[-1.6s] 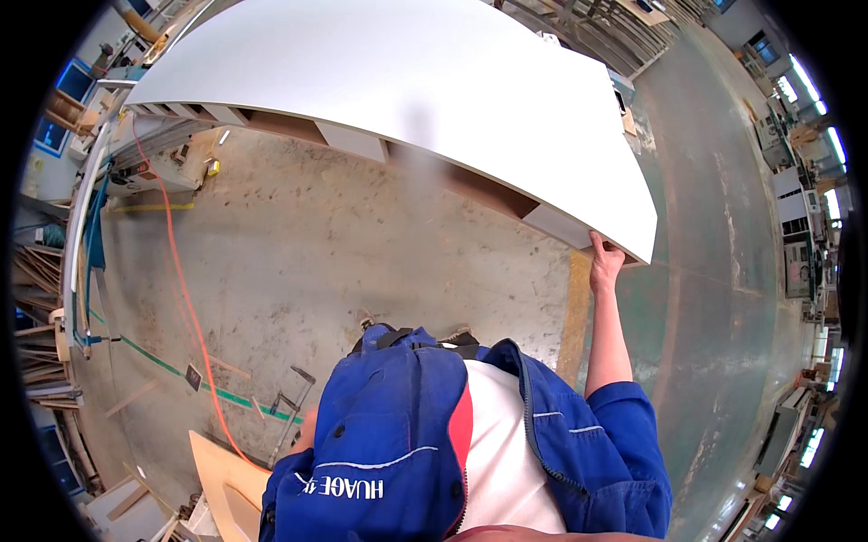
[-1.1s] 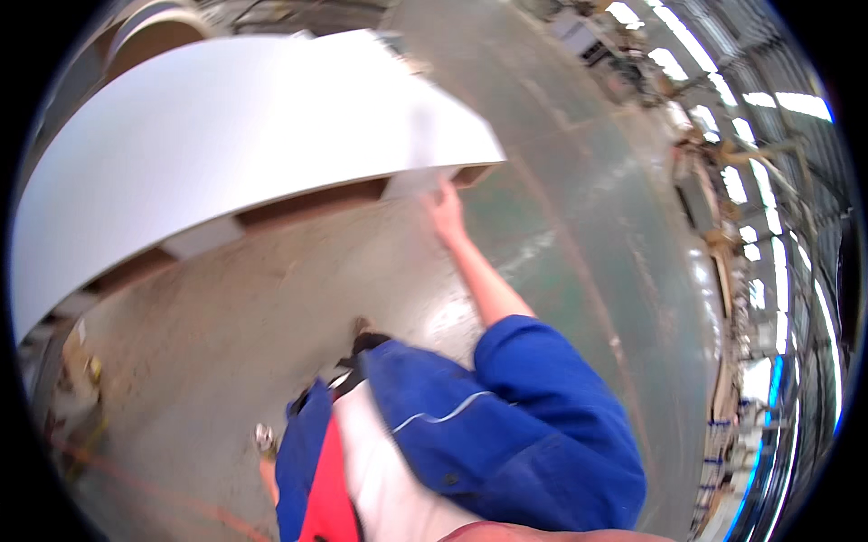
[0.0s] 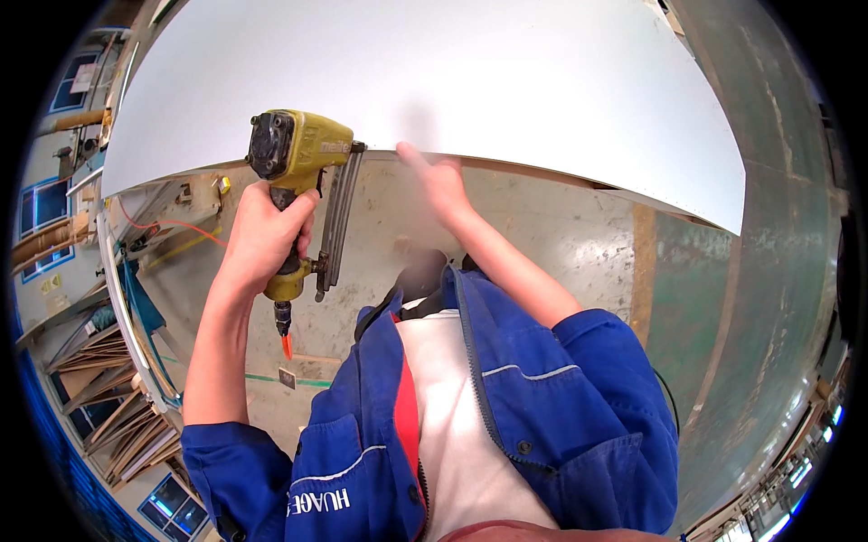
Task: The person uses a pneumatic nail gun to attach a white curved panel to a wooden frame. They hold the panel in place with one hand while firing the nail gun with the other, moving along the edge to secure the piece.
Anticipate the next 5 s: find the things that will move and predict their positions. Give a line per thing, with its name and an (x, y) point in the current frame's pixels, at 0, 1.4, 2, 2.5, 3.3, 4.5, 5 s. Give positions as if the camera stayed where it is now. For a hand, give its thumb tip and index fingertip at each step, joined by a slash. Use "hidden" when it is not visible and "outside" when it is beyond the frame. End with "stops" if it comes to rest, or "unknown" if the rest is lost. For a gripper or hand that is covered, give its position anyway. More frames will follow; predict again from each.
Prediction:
yellow pneumatic nail gun: (301, 183) (242, 201) (250, 179) (320, 310) (310, 353) (150, 195) (154, 189)
left hand: (318, 192)/(307, 211) (258, 206)/(254, 225) (263, 192)/(254, 215) (333, 330)/(326, 333) (321, 359)/(321, 366) (152, 203)/(154, 208) (156, 205)/(158, 207)
right hand: (401, 144)/(404, 148) (386, 152)/(404, 135) (385, 159)/(402, 146) (398, 154)/(411, 135) (397, 124)/(474, 106) (216, 155)/(227, 159) (219, 160)/(230, 160)

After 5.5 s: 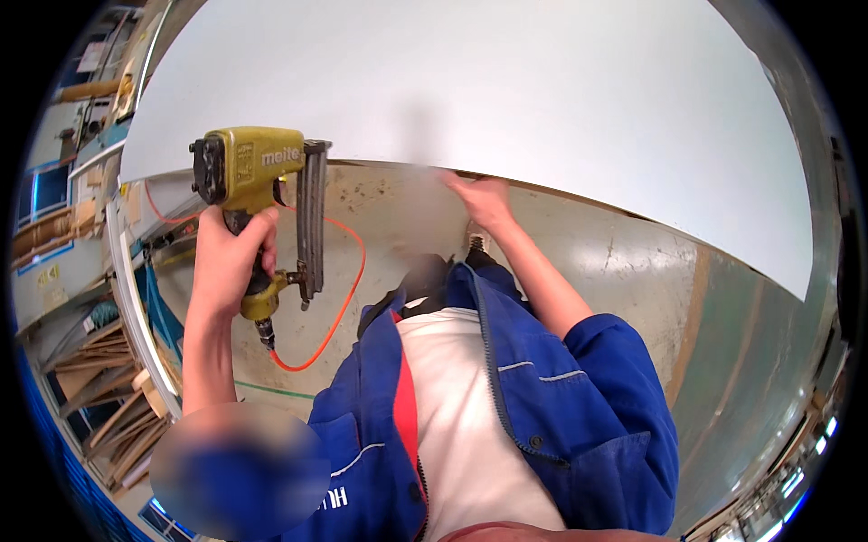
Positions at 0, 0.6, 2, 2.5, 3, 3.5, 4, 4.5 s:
yellow pneumatic nail gun: (258, 196) (281, 192) (294, 337) (203, 268) (156, 210) (164, 182) (149, 197) (160, 250)
left hand: (275, 212)/(269, 221) (295, 213)/(290, 224) (296, 341)/(294, 343) (207, 275)/(208, 275) (161, 221)/(161, 227) (164, 199)/(165, 204) (155, 211)/(159, 206) (166, 256)/(170, 259)
right hand: (432, 177)/(446, 160) (446, 175)/(462, 155) (453, 166)/(483, 155) (284, 154)/(293, 144) (292, 160)/(302, 145) (284, 165)/(295, 147) (276, 166)/(295, 142) (317, 159)/(336, 138)

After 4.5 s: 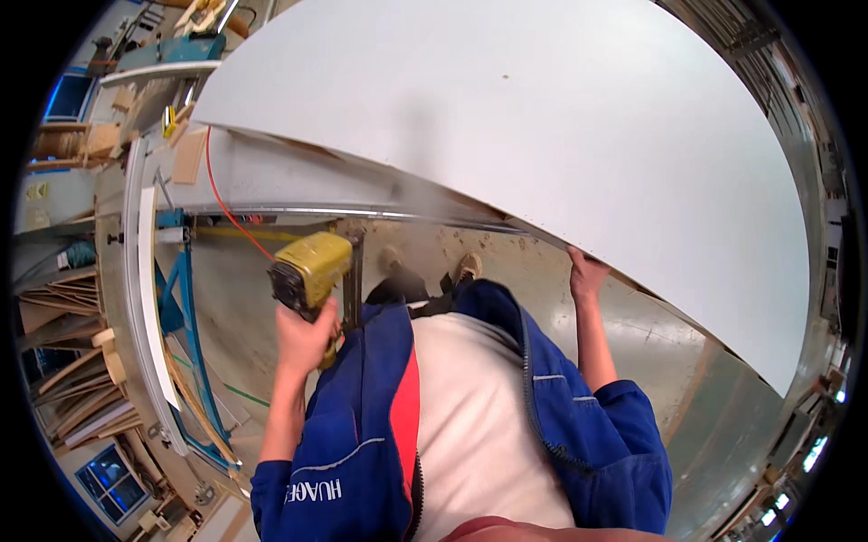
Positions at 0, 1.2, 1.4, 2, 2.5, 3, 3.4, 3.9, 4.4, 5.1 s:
yellow pneumatic nail gun: (315, 280) (244, 223) (200, 205) (173, 133) (181, 131) (168, 147) (179, 168) (191, 160) hidden hidden
white semicircular panel on wooden frame: (542, 122) (542, 122) (542, 122) (542, 122) (542, 122) (542, 122) (542, 122) (542, 122) (558, 101) (543, 117)
left hand: (333, 298)/(333, 301) (243, 240)/(244, 230) (203, 215)/(207, 207) (171, 147)/(172, 152) (179, 143)/(178, 148) (171, 155)/(169, 163) (181, 186)/(172, 166) (196, 159)/(184, 147) (238, 71)/(247, 61) (222, 114)/(229, 106)
right hand: (565, 244)/(586, 232) (447, 169)/(454, 177) (450, 171)/(462, 172) (468, 177)/(475, 175) (464, 180)/(472, 181) (459, 173)/(472, 175) (473, 176)/(480, 179) (453, 160)/(458, 160) (442, 167)/(475, 195) (497, 206)/(508, 221)

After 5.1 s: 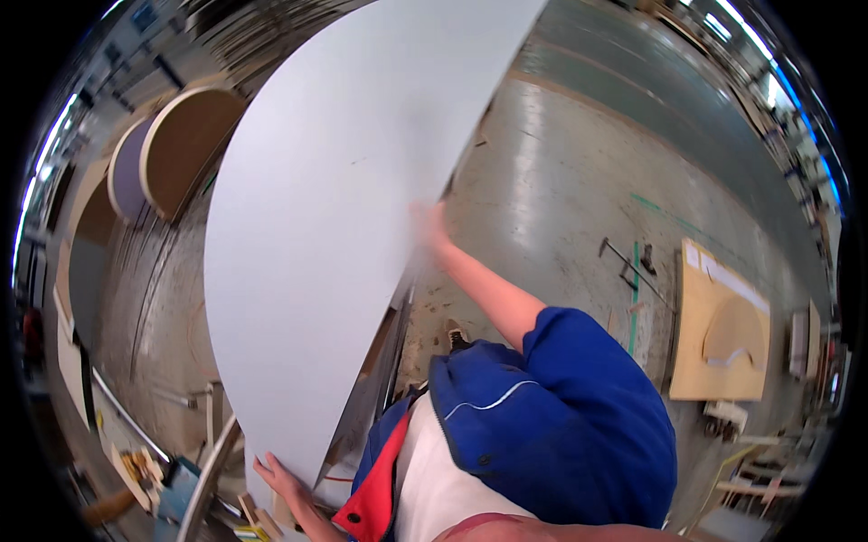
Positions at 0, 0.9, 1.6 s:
right hand: (408, 206)/(420, 204) (409, 226)/(405, 228) (431, 256)/(435, 250)

